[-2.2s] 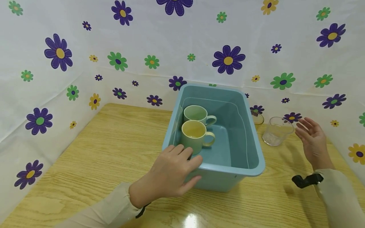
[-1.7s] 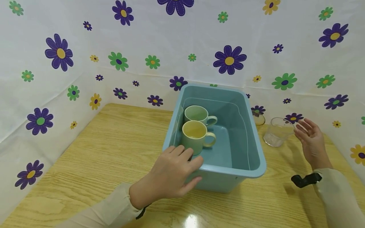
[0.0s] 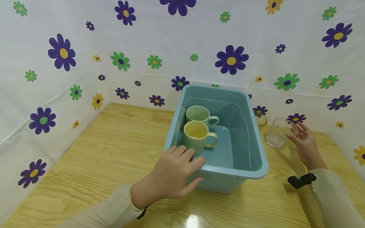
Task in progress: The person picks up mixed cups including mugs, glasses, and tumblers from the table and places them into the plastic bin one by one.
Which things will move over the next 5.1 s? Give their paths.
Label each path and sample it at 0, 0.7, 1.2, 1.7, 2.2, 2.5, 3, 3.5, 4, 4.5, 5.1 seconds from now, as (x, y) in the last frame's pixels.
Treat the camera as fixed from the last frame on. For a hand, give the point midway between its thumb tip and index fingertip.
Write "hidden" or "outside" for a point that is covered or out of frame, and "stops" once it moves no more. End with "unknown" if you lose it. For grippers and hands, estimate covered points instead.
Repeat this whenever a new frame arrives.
right hand: (281, 126) (277, 127) (275, 127) (272, 127) unknown

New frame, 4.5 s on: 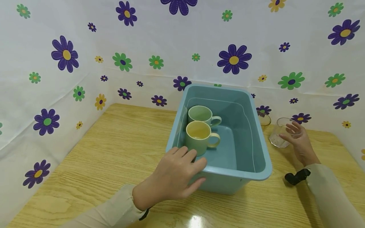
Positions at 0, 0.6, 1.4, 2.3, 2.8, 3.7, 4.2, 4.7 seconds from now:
clear plastic tumbler: (284, 133) (284, 133) (285, 133) (288, 128) (288, 126) (290, 122) (287, 118) (274, 115)
right hand: (274, 126) (274, 125) (276, 126) (278, 122) (278, 119) (281, 114) (276, 108) (263, 106)

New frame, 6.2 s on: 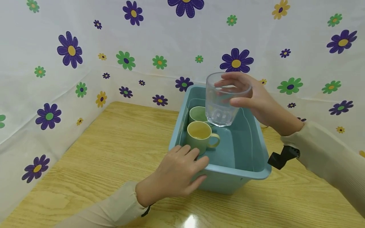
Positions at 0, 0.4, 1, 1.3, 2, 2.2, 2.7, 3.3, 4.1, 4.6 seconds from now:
clear plastic tumbler: (226, 99) (213, 101) (204, 106) (201, 109) (195, 119) (195, 120) (196, 127) (197, 134) (197, 143) (196, 147)
right hand: (214, 90) (204, 92) (198, 98) (193, 102) (187, 112) (187, 113) (187, 122) (188, 128) (188, 139) (188, 145)

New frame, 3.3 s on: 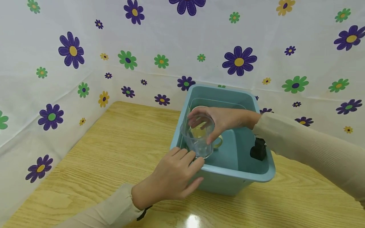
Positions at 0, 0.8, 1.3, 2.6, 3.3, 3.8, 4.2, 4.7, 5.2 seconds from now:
clear plastic tumbler: (199, 135) (198, 145) (198, 148) (200, 157) stops
right hand: (190, 129) (189, 139) (190, 146) (192, 156) (194, 152) (194, 149) (194, 145) (200, 138) (210, 133)

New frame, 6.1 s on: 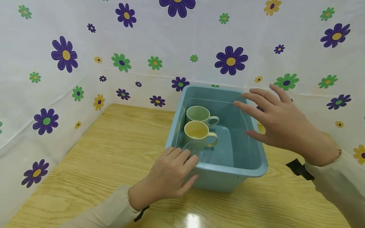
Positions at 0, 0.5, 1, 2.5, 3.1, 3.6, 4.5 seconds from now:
right hand: (233, 120) (246, 112) (256, 114) (267, 113) (263, 113) (255, 114) (250, 116)

